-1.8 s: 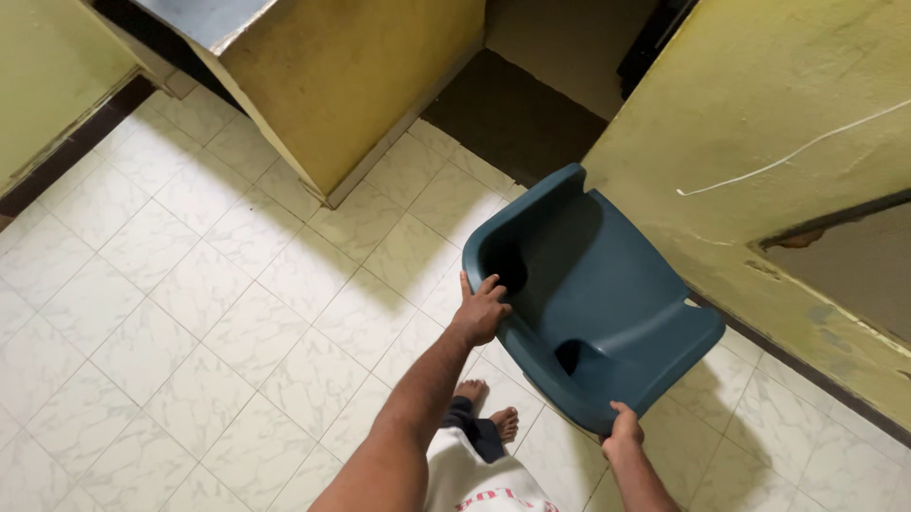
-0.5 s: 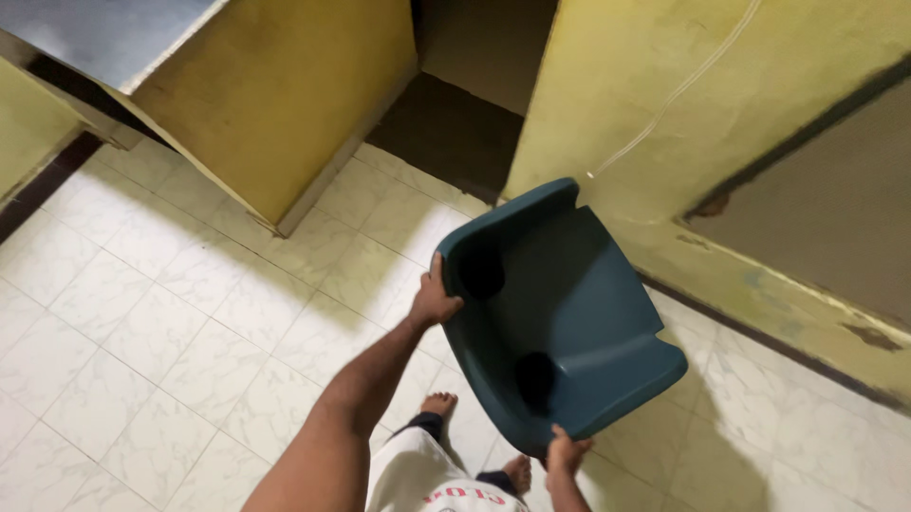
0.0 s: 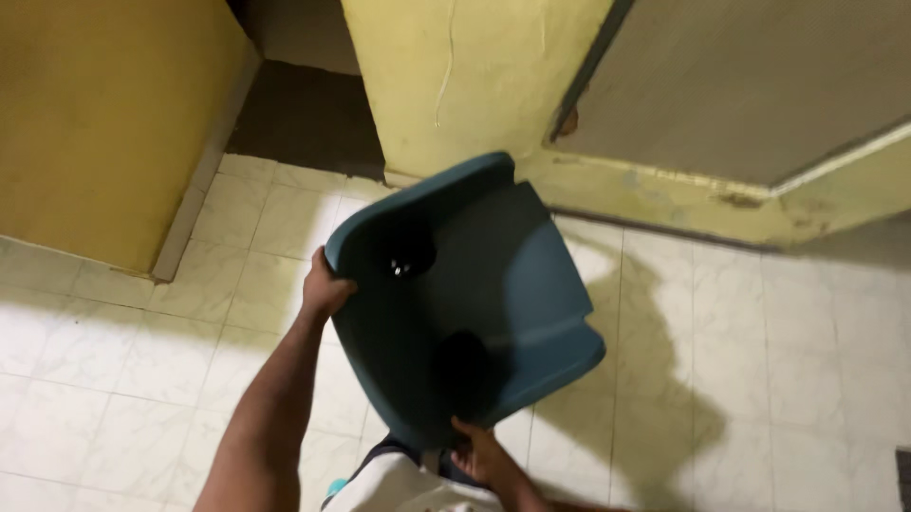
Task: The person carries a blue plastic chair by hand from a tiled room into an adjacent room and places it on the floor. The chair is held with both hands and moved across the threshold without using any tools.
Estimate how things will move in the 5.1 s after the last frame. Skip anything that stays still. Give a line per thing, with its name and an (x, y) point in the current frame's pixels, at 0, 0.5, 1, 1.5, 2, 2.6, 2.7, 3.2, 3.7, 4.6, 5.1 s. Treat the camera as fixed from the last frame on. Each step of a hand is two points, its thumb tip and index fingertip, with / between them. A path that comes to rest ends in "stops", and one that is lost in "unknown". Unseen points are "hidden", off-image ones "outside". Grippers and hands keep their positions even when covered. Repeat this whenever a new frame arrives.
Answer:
blue plastic chair: (463, 299) (468, 277) (475, 275) (536, 279) (549, 288) (594, 315) (600, 317) (595, 304) (589, 291) (653, 294) (688, 303)
left hand: (354, 286)/(317, 244) (370, 241)/(345, 211) (390, 244)/(366, 222) (447, 272)/(415, 266) (457, 289)/(425, 278) (508, 281)/(491, 257) (514, 274)/(499, 249) (511, 259)/(485, 220) (503, 240)/(480, 204) (550, 290)/(509, 265) (600, 311)/(554, 284)
right hand: (451, 411)/(453, 418) (457, 380)/(450, 385) (482, 365)/(478, 375) (564, 349)/(564, 356) (591, 372)/(592, 394) (598, 428)/(584, 442) (593, 432)/(576, 444) (581, 415)/(560, 427) (571, 405)/(550, 420) (697, 395)/(698, 399) (730, 407)/(729, 409)

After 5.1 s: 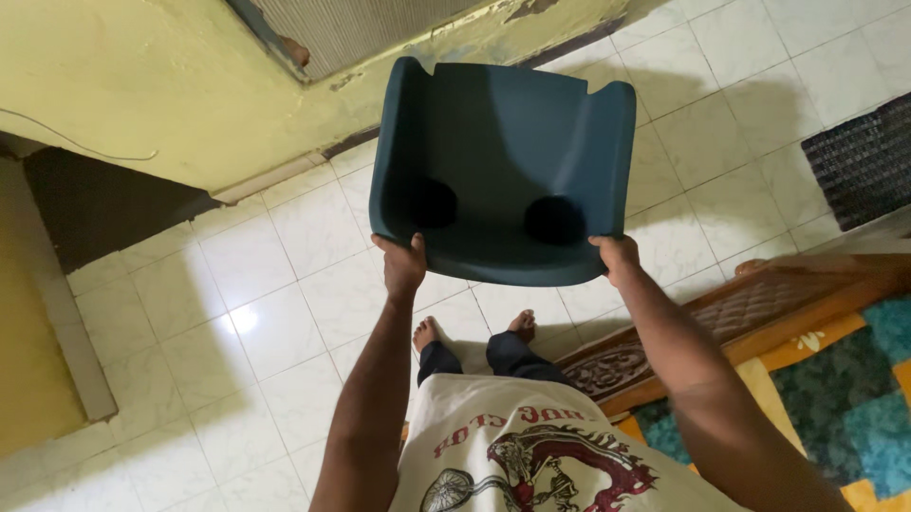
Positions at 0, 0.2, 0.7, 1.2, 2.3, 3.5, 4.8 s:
blue plastic chair: (500, 174) (509, 175) (551, 173) (564, 159) (615, 132) (677, 132) (745, 68)
left hand: (419, 239)/(370, 238) (427, 238)/(378, 238) (455, 217)/(408, 200) (457, 164)/(418, 135) (522, 162)/(475, 151) (569, 117)/(537, 86) (652, 116)/(602, 111)
right hand: (589, 239)/(596, 238) (594, 236)/(598, 239) (615, 268)/(618, 267) (597, 266)/(597, 275) (685, 212)/(686, 220) (684, 248)/(687, 255) (823, 148)/(826, 153)

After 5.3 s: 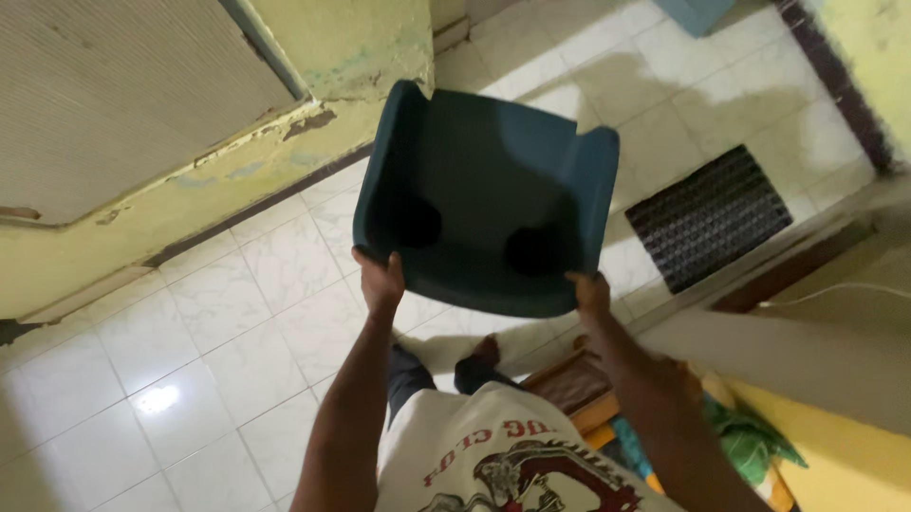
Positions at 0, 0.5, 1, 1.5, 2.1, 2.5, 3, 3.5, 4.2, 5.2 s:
blue plastic chair: (485, 199) (533, 207) (539, 189) (546, 173) (577, 135) (615, 138) (629, 129) (659, 113) (658, 73) (641, 45)
left hand: (397, 255)/(353, 247) (439, 239)/(396, 213) (440, 184)/(406, 154) (449, 189)/(410, 167) (503, 198)/(458, 198) (553, 191)/(502, 191) (565, 187)/(513, 187) (592, 154)/(543, 140) (578, 84)/(539, 64) (559, 75)/(519, 70)
right hand: (570, 269)/(576, 269) (591, 301)/(591, 301) (571, 297)/(587, 308) (605, 259)/(617, 263) (687, 177)/(699, 186) (711, 176)/(710, 194) (713, 182)/(710, 179) (730, 194)/(733, 183) (700, 178)/(705, 169) (714, 130)/(718, 129)

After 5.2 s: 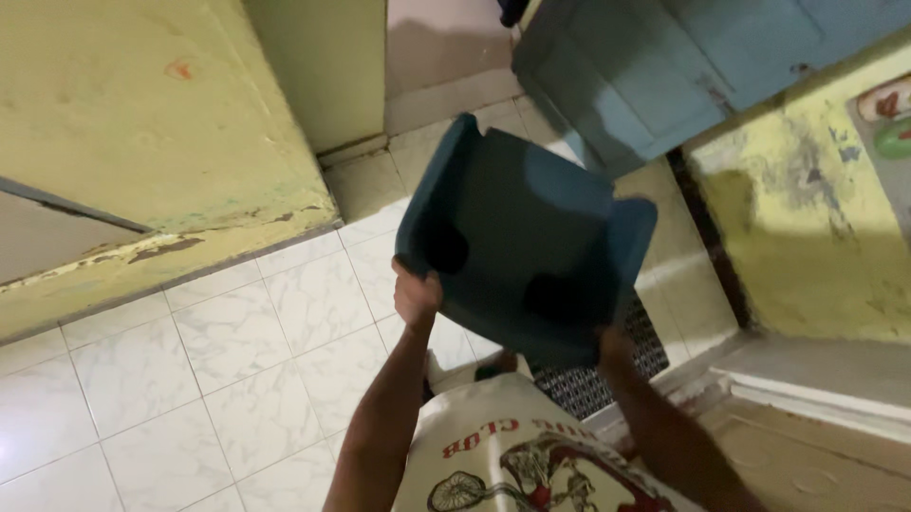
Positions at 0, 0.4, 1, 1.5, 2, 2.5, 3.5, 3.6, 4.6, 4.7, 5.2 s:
blue plastic chair: (521, 245) (535, 217) (562, 216) (571, 213) (567, 202) (559, 198) (554, 154) (557, 155) (539, 125) (537, 123) (532, 122)
left hand: (432, 273)/(393, 257) (458, 273)/(415, 267) (500, 272)/(458, 267) (507, 266)/(467, 259) (503, 248)/(461, 240) (505, 248)/(460, 244) (521, 230)/(483, 243) (522, 227)/(483, 241) (492, 185)/(449, 185) (486, 185)/(442, 186) (486, 181)/(439, 187)
right hand: (584, 329)/(590, 326) (618, 274)/(622, 284) (631, 271)/(631, 272) (639, 277)/(635, 273) (633, 268)/(633, 267) (632, 268)/(635, 259) (634, 171)/(639, 170) (634, 170)/(638, 169) (615, 174)/(615, 172) (614, 171)/(614, 168) (612, 160)/(614, 164)

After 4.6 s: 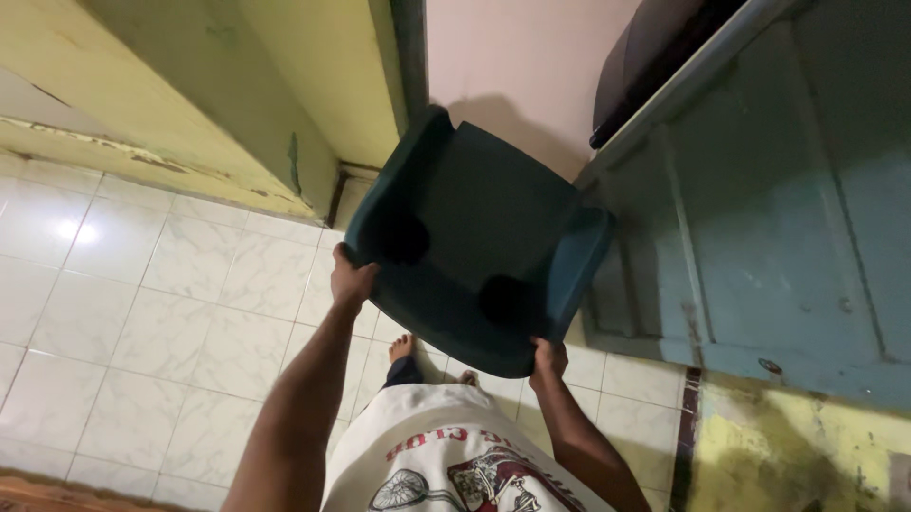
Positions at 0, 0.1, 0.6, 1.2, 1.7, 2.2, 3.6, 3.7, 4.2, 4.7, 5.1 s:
blue plastic chair: (474, 242) (473, 239) (463, 235) (485, 208) (514, 208) (519, 207) (502, 191) (499, 199) (511, 187) (525, 189) (528, 182)
left hand: (376, 266)/(341, 242) (375, 263)/(339, 239) (373, 258)/(336, 238) (401, 264)/(362, 253) (438, 266)/(395, 260) (441, 266)/(400, 254) (415, 222)/(398, 212) (410, 230)/(396, 221) (427, 245)/(414, 237) (440, 238)/(426, 231) (442, 227)/(431, 219)
right hand: (533, 335)/(544, 335) (531, 331)/(542, 330) (526, 320)/(537, 326) (581, 273)/(594, 279) (598, 274)/(617, 272) (602, 280)/(612, 275) (591, 259)/(597, 265) (587, 262)/(596, 265) (608, 248)/(619, 246) (618, 244)/(627, 241) (617, 244)/(624, 243)

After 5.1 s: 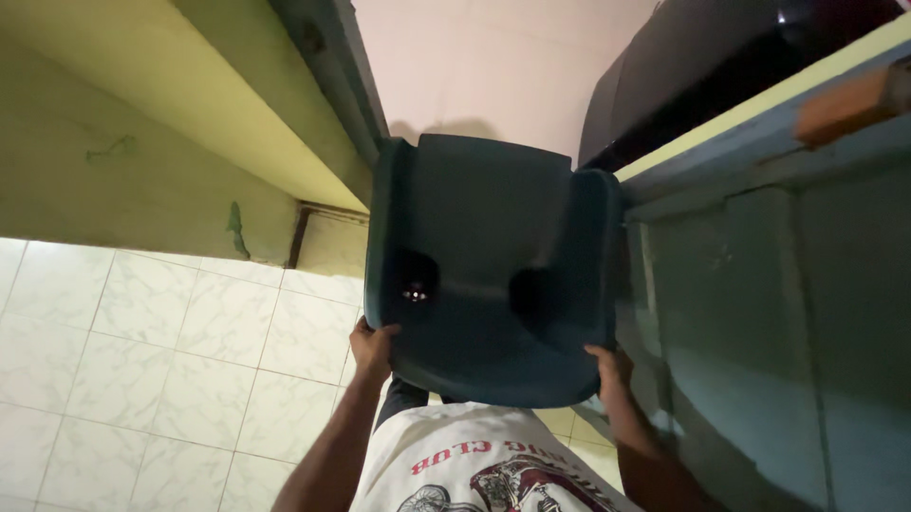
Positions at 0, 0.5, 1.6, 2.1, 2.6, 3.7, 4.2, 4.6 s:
blue plastic chair: (492, 270) (484, 269) (489, 224) (489, 199) (498, 165) (515, 132) (509, 121) (512, 84)
left hand: (396, 328)/(385, 314) (385, 321)/(372, 306) (426, 289)/(386, 266) (420, 261)/(388, 238) (426, 231)/(397, 213) (427, 189)/(395, 171) (426, 167)/(398, 161) (445, 151)/(410, 150)
right hand: (585, 344)/(594, 334) (578, 346)/(588, 343) (583, 306)/(590, 304) (589, 283)/(597, 286) (605, 240)/(610, 249) (597, 214)/(610, 215) (600, 190)/(608, 201) (626, 138)/(636, 153)

